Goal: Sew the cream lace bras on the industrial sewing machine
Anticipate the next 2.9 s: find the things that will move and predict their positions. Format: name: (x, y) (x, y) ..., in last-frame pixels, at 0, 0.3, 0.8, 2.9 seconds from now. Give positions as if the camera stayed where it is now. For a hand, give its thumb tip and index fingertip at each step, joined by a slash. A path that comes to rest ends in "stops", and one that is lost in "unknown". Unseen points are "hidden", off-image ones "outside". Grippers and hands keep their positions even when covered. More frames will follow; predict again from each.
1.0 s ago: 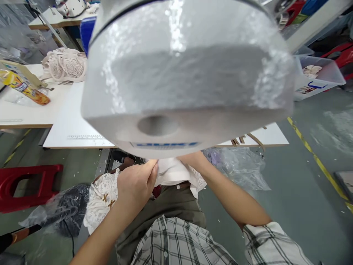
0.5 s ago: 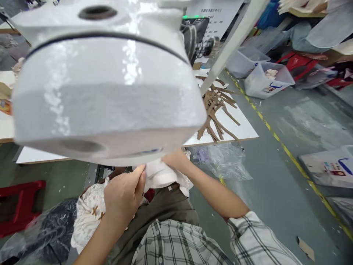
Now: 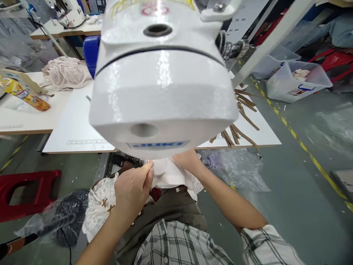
cream lace bra: (172, 175) (170, 174) (171, 175) (156, 187)

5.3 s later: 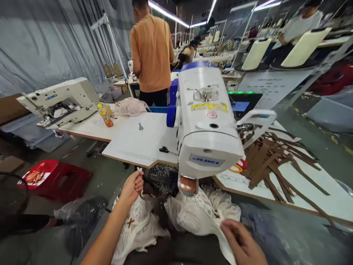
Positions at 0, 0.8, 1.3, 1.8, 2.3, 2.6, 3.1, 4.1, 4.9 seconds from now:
cream lace bra: (197, 215) (197, 212) (201, 202) (206, 203) (203, 199) (204, 198) (201, 199) (202, 198) (206, 198)
left hand: (139, 170)/(141, 175) (191, 222)/(189, 218) (185, 206)/(187, 207) (198, 230)/(198, 233) (192, 205)/(192, 211) (194, 207)/(193, 206) (194, 219)/(193, 225) (199, 213)/(197, 217) (200, 211)/(200, 215)
right hand: (222, 226)/(222, 225) (202, 202)/(201, 206) (193, 213)/(193, 211) (198, 238)/(198, 236) (201, 215)/(195, 212) (199, 210)/(194, 209) (202, 222)/(202, 224) (206, 217)/(208, 215) (206, 216)/(211, 223)

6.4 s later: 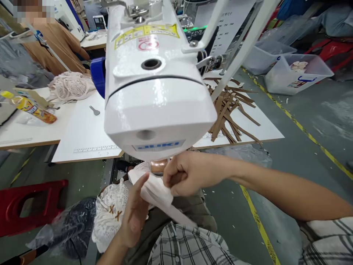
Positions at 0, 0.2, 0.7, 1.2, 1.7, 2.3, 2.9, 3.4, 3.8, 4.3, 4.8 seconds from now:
cream lace bra: (157, 191) (151, 183) (166, 176) (167, 174) (168, 175) (170, 173) (177, 180) (182, 179) (180, 171) (179, 169) (178, 175)
left hand: (139, 220)/(149, 179) (149, 228)/(144, 185) (157, 185)/(162, 172) (159, 182)/(165, 164) (156, 180)/(164, 164) (159, 181)/(166, 165) (162, 178)/(159, 161) (162, 178)/(158, 159) (164, 177)/(160, 158) (165, 178)/(159, 159) (192, 209)/(191, 190)
right hand: (173, 190)/(172, 191) (172, 185)/(173, 186) (169, 166)/(180, 165) (169, 162)/(165, 164) (175, 164)/(167, 166) (168, 147)/(164, 139) unknown

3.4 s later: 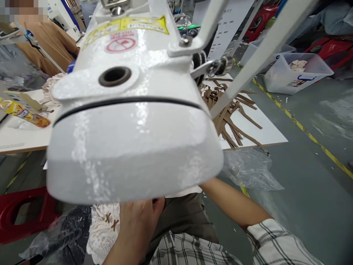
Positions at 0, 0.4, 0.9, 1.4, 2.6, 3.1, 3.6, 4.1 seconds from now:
cream lace bra: (179, 194) (177, 184) (177, 181) (175, 188) (180, 182) (187, 184) (174, 193) (175, 187)
red and yellow scissors: (200, 127) (200, 127) (200, 127) (200, 127) (200, 127) (201, 126) (209, 185) (181, 218)
left hand: (158, 191)/(154, 170) (160, 190)/(156, 169) (161, 191)/(154, 170) (191, 225)/(189, 208) (168, 201)/(170, 213) (167, 193)/(166, 203) (154, 195)/(159, 198) (158, 199)/(160, 210)

